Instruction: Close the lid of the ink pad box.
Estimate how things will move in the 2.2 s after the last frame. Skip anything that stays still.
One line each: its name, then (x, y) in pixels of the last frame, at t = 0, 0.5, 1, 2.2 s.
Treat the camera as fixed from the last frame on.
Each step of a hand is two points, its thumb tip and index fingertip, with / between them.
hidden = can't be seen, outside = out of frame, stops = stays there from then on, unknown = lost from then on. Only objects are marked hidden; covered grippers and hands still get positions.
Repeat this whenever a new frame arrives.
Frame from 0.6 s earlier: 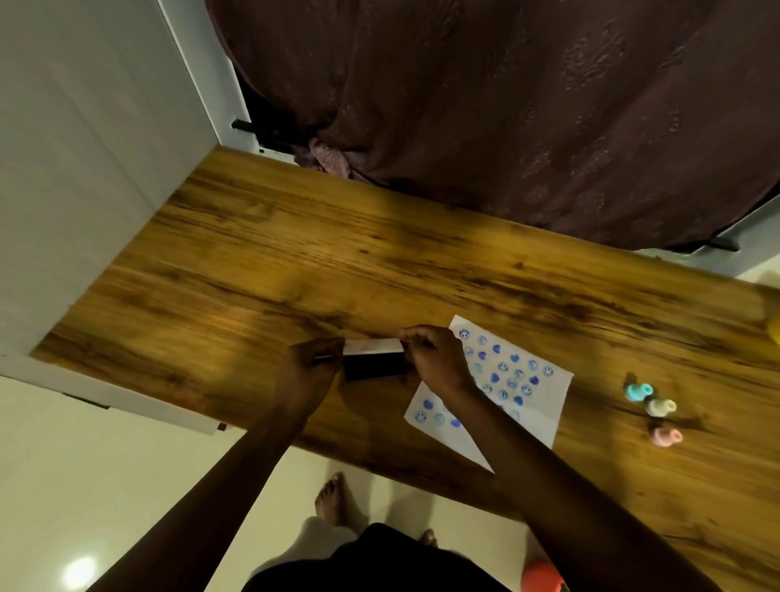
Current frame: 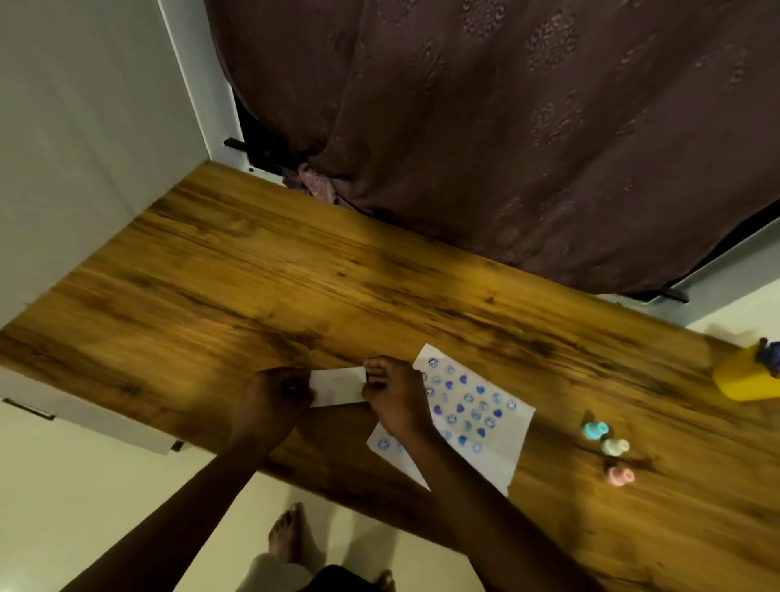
ink pad box with white lid: (338, 387) (338, 386) (340, 391) (490, 396)
left hand: (309, 394)/(308, 378) (312, 398)/(312, 380) (312, 403)/(311, 378) (460, 392)/(459, 365)
right hand: (366, 386)/(366, 360) (367, 385)/(366, 367) (368, 393)/(365, 384) (517, 410)/(526, 396)

